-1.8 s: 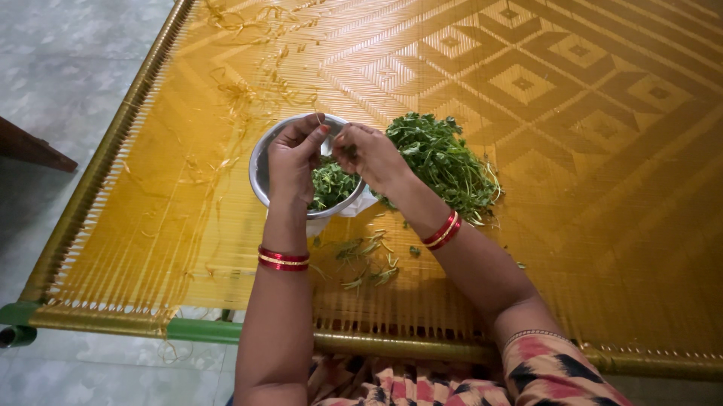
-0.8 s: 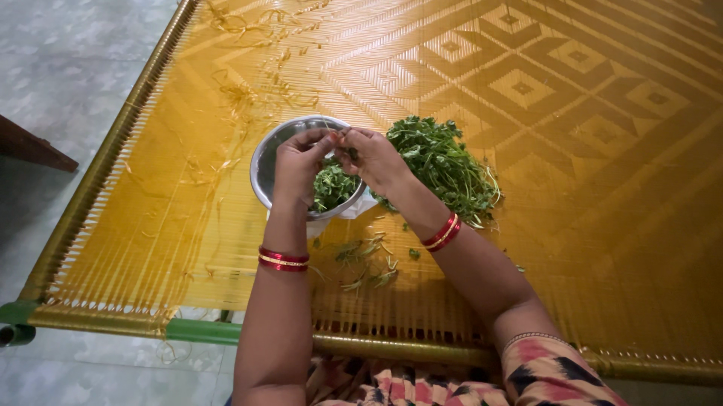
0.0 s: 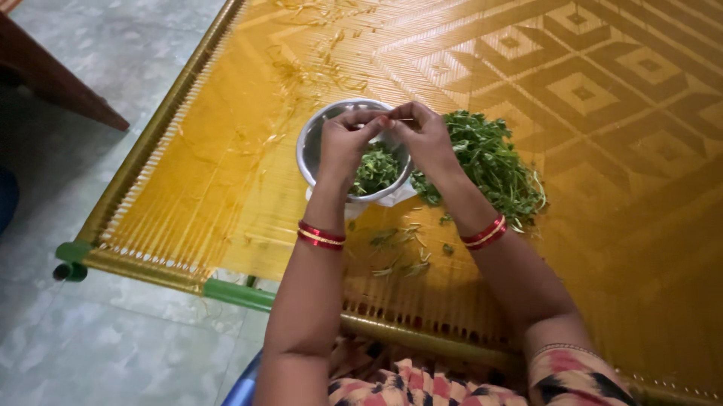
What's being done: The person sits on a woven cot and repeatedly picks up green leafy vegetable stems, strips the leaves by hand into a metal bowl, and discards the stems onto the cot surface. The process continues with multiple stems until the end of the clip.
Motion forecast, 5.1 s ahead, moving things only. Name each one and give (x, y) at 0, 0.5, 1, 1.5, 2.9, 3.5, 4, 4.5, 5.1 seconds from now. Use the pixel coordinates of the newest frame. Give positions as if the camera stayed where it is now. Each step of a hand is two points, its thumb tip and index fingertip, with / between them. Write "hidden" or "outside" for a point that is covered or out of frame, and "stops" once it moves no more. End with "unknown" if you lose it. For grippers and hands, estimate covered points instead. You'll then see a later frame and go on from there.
left hand: (383, 121)/(385, 114) (388, 121)/(386, 116) (385, 116)/(381, 116) (383, 115)/(380, 114) outside outside outside outside (475, 147)/(466, 148)
right hand: (391, 122)/(389, 120) (394, 113)/(391, 110) (387, 126)/(393, 118) (391, 125)/(394, 121) (428, 162)/(421, 151) (431, 162)/(425, 152) (480, 128)/(477, 118) (510, 108)/(507, 100) (498, 130)/(499, 125)

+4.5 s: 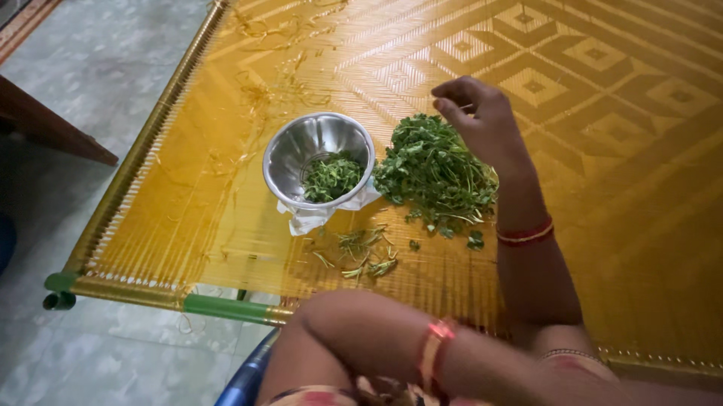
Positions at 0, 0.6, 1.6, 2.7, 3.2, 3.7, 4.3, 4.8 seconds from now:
long leafy coriander sprig: hidden hidden (440, 117) (424, 109) (394, 125) (356, 110) (330, 120) (337, 117)
left hand: (640, 375)/(631, 370) (417, 142)/(409, 145) (400, 134)/(402, 131) (408, 152)/(397, 107) (387, 133)/(389, 116) (342, 99)/(344, 97) (330, 98)/(330, 95) (295, 94)/(311, 97)
right hand: (438, 102)/(436, 95) (439, 125)/(441, 120) (450, 120)/(451, 118) (435, 90)/(427, 90) (404, 108)/(399, 108) (379, 116)/(370, 125) (332, 126)/(333, 121) (361, 95)/(356, 101)

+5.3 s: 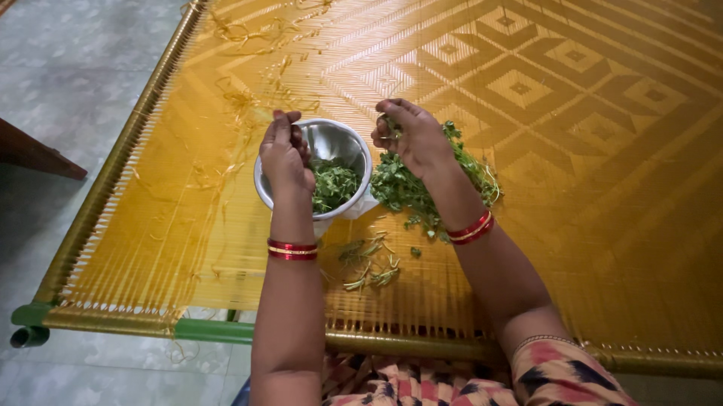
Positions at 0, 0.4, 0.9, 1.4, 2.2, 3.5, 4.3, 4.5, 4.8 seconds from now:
long leafy coriander sprig: (386, 124) (355, 129) (349, 127) (349, 130) (340, 134) (337, 137) (334, 136) (336, 132) (340, 135)
left hand: (281, 110)/(298, 115) (356, 130)/(355, 134) (348, 128)/(352, 135) (356, 134)/(359, 134) (324, 119)/(327, 119) (321, 117)/(321, 118) (322, 117)/(324, 118) (333, 124)/(334, 123) (337, 124)/(336, 125)
right hand: (386, 105)/(379, 110) (358, 132)/(362, 122) (354, 139)/(351, 122) (360, 137)/(350, 118) (356, 133)/(347, 133) (355, 134)/(349, 138) (352, 147)/(340, 139) (356, 130)/(342, 125) (348, 141)/(338, 137)

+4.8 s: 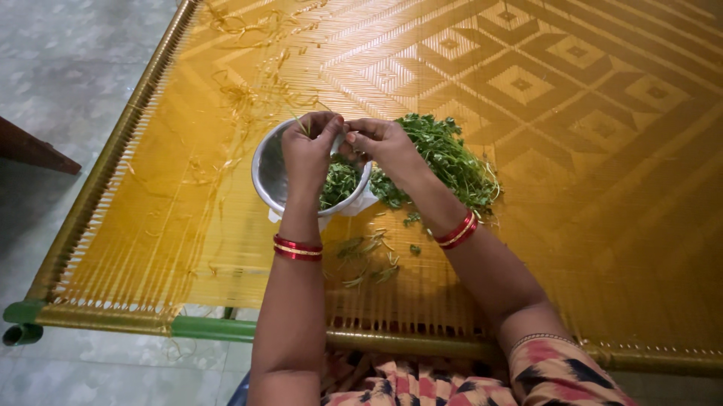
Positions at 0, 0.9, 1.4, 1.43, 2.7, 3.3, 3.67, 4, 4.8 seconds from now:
long leafy coriander sprig: (342, 129) (333, 133) (342, 133) (342, 133) (345, 134) (347, 135) (336, 135) (325, 131) (326, 123)
left hand: (339, 118)/(339, 119) (331, 115)/(331, 116) (341, 128)/(342, 127) (341, 127)/(342, 127) (346, 132)/(347, 131) (350, 134)/(351, 133) (343, 138)/(340, 137) (328, 117)/(324, 126) (316, 111)/(332, 107)
right hand: (351, 135)/(340, 131) (351, 151)/(336, 141) (352, 138)/(346, 135) (352, 138)/(346, 136) (358, 130)/(347, 138) (355, 131)/(352, 139) (351, 137)/(346, 140) (343, 146)/(336, 142) (349, 127)/(335, 129)

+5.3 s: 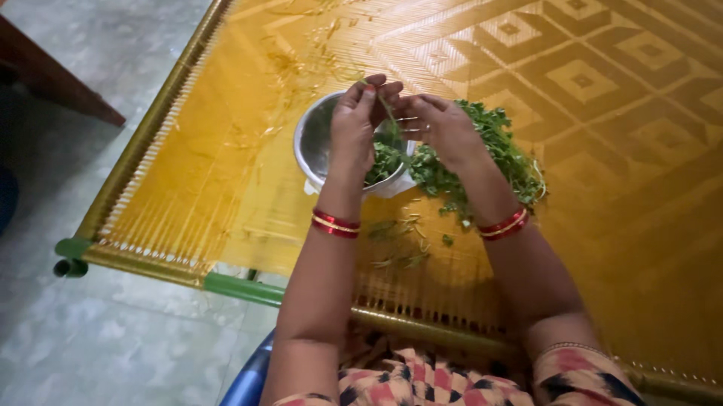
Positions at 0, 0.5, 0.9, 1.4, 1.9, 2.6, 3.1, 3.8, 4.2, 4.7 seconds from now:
long leafy coriander sprig: (385, 107) (376, 106) (379, 108) (353, 108) (350, 99) (347, 85) (359, 78) (346, 78) (384, 89) (384, 86)
left hand: (370, 87)/(380, 79) (358, 79)/(370, 74) (361, 78)/(368, 69) (353, 76)/(359, 68) (347, 76)/(354, 69) (352, 77)/(357, 70) (364, 82)/(369, 74) (355, 78)/(359, 69) (383, 97)/(389, 89) (383, 96)/(388, 88)
right hand: (416, 99)/(400, 104) (391, 136)/(385, 138) (411, 118)/(405, 120) (415, 118)/(404, 117) (409, 122)/(405, 129) (408, 133)/(397, 125) (404, 120)/(401, 118) (425, 107)/(418, 113) (407, 120)/(403, 124) (407, 118)/(401, 122)

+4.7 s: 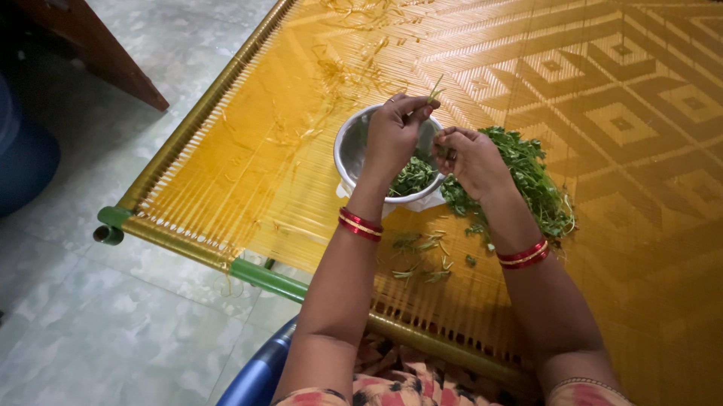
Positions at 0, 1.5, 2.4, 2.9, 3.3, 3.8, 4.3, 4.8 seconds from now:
long leafy coriander sprig: (432, 100) (431, 107) (437, 115) (431, 112) (411, 99) (413, 95) (424, 103) (422, 101)
left hand: (429, 110)/(435, 103) (429, 110)/(430, 111) (436, 119)/(437, 119) (425, 110)/(430, 111) (408, 98)/(411, 101) (407, 93)/(410, 90) (421, 106)/(424, 105) (416, 96)/(420, 96)
right hand: (448, 134)/(441, 137) (443, 137)/(441, 137) (448, 131)/(440, 135) (444, 130)/(440, 133) (429, 118)/(430, 124) (440, 120)/(426, 128) (432, 121)/(429, 121) (443, 117)/(437, 119)

